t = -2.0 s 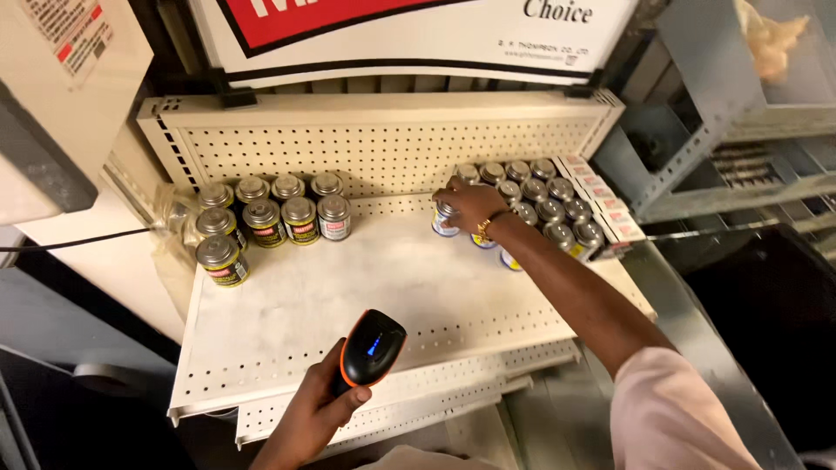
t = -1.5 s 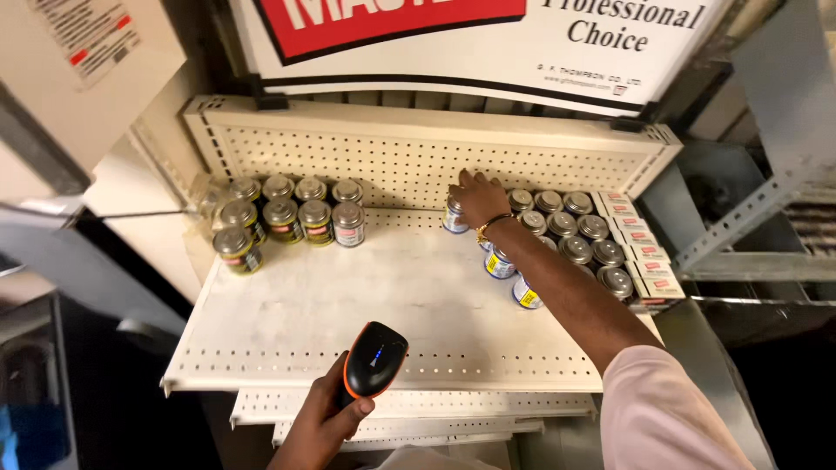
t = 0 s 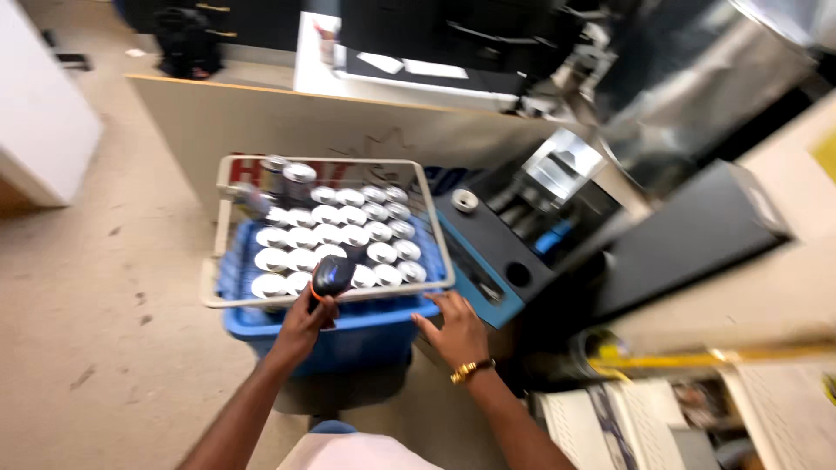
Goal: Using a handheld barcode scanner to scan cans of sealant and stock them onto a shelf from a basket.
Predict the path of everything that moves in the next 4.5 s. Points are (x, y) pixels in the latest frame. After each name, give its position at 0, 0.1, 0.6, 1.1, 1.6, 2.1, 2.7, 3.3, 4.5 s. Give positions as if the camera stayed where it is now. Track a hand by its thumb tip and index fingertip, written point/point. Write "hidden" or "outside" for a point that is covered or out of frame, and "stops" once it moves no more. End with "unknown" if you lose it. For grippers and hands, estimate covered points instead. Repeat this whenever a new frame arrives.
black and orange barcode scanner: (332, 275) (299, 259) (282, 255) (271, 258) (273, 259) (465, 344) outside outside outside
blue and white label sealant can: (248, 201) (248, 201) (248, 201) (248, 208) (385, 259) (518, 378) outside outside outside
left hand: (334, 291)/(335, 292) (300, 269)/(303, 278) (285, 266)/(286, 280) (269, 271)/(283, 275) (271, 273)/(273, 283) (440, 361)/(459, 350) outside outside outside
right hand: (415, 319)/(425, 298) (388, 299)/(396, 277) (285, 223)/(279, 209) (255, 235)/(250, 207) (391, 267)/(409, 263) (537, 382)/(509, 370) outside outside outside

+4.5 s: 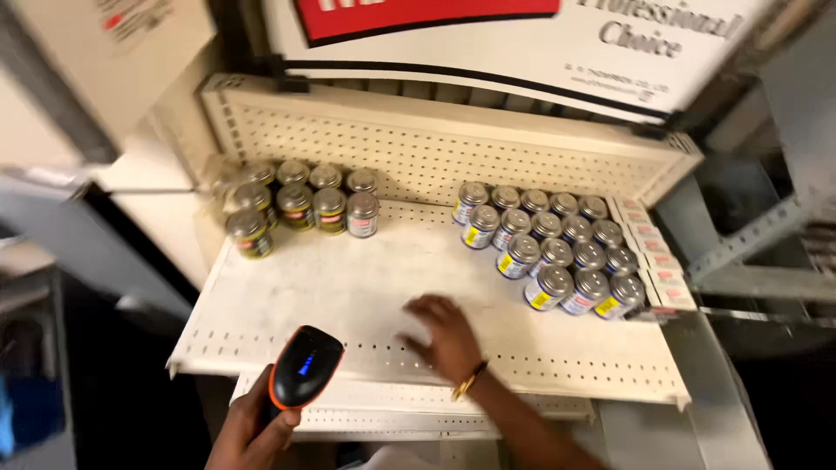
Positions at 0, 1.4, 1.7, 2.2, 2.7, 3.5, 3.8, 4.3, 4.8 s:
black and orange barcode scanner: (307, 367) outside outside outside outside outside (354, 428) (367, 346) (399, 318)
blue and white label sealant can: outside outside outside outside outside (443, 417) (449, 361) (459, 308) (473, 278)
left hand: (301, 410)/(308, 387) outside outside outside outside outside outside (351, 373)/(364, 374) (387, 341)/(388, 358)
right hand: (397, 336)/(404, 311) outside outside outside outside (429, 407)/(455, 355) (436, 368)/(464, 326) (447, 331)/(478, 300) (458, 307)/(485, 279)

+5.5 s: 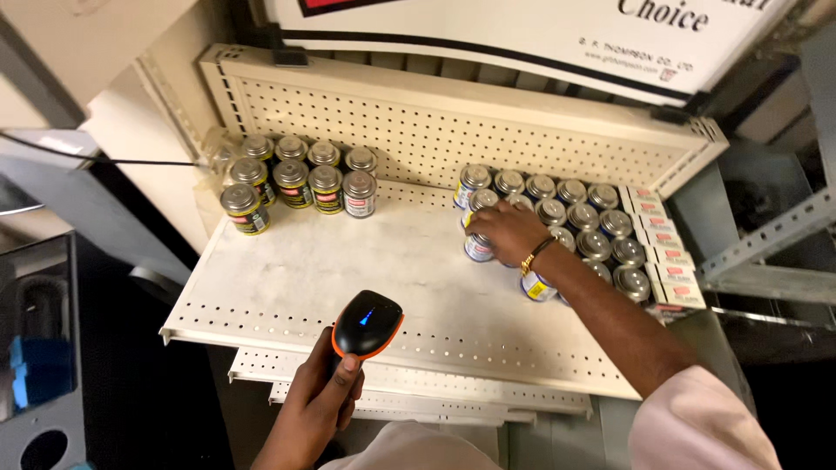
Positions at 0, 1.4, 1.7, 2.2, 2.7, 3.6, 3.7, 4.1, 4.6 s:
black and orange barcode scanner: (367, 324) outside outside outside outside outside outside outside (335, 352)
blue and white label sealant can: (479, 243) hidden hidden hidden hidden (517, 236) stops
blue and white label sealant can: outside outside outside outside outside outside outside (377, 395) (482, 321)
left hand: (354, 355)/(371, 342) outside outside outside outside outside outside outside (323, 398)/(336, 378)
right hand: (493, 246)/(470, 234) outside outside outside outside outside outside (401, 403)/(404, 410) (474, 328)/(496, 305)

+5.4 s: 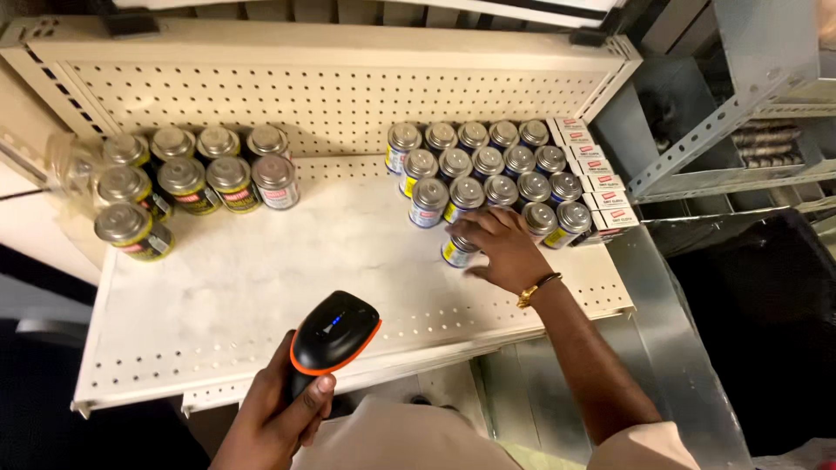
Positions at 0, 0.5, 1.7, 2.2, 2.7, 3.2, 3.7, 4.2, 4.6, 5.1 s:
black and orange barcode scanner: (336, 332) (354, 364) outside outside outside outside outside hidden hidden hidden
left hand: (332, 376)/(341, 350) (366, 413)/(355, 375) outside outside outside outside outside unknown
right hand: (468, 278)/(451, 231) (458, 255)/(444, 213) outside outside outside outside outside outside outside outside

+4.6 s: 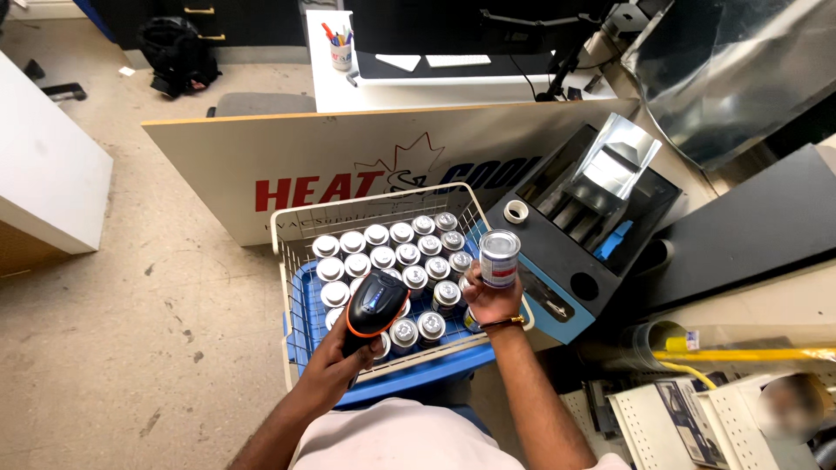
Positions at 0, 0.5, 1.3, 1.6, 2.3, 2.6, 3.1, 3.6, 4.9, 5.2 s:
black and orange barcode scanner: (376, 304) (385, 309) (423, 333) (484, 365) outside outside outside outside (535, 449) (405, 400)
blue and white label sealant can: (499, 258) (457, 254) (498, 301) (555, 341) outside outside outside outside hidden hidden
left hand: (371, 349)/(377, 295) (390, 344)/(393, 304) (421, 371)/(427, 326) (474, 401)/(482, 350) outside outside outside outside outside/(542, 455) (420, 437)/(412, 391)
right hand: (506, 262)/(482, 263) (476, 247)/(458, 250) (514, 295)/(509, 292) (574, 339)/(564, 334) outside outside outside outside outside (531, 418)/(532, 392)

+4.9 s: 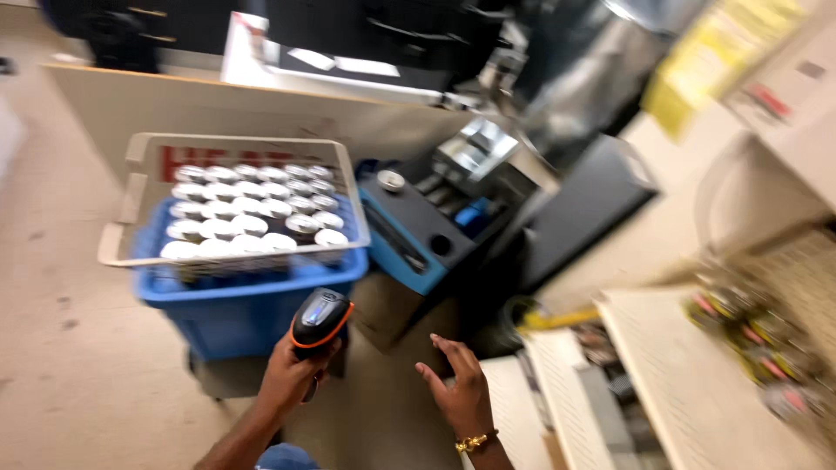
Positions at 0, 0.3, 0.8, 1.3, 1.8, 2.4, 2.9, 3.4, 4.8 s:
black and orange barcode scanner: (321, 319) (198, 257) (221, 221) (219, 203) (218, 190) (234, 222) (320, 274) (485, 325) (260, 230)
yellow and black label sealant can: (278, 244) (278, 244) (278, 244) (280, 256) (306, 189) (330, 235) (457, 296) (731, 369) hidden
left hand: (336, 346)/(331, 328) (206, 289)/(210, 254) (221, 248)/(221, 227) (231, 222)/(224, 218) (225, 208)/(226, 190) (228, 245)/(239, 231) (311, 300)/(329, 266) (481, 348)/(495, 313) (276, 251)/(264, 243)
right hand: (420, 366)/(431, 339) (329, 300)/(333, 279) (308, 257)/(278, 251) (293, 278)/(264, 253) (327, 198)/(334, 211) (347, 252)/(361, 262) (448, 322)/(464, 303) (708, 385)/(737, 359) (307, 250)/(298, 247)

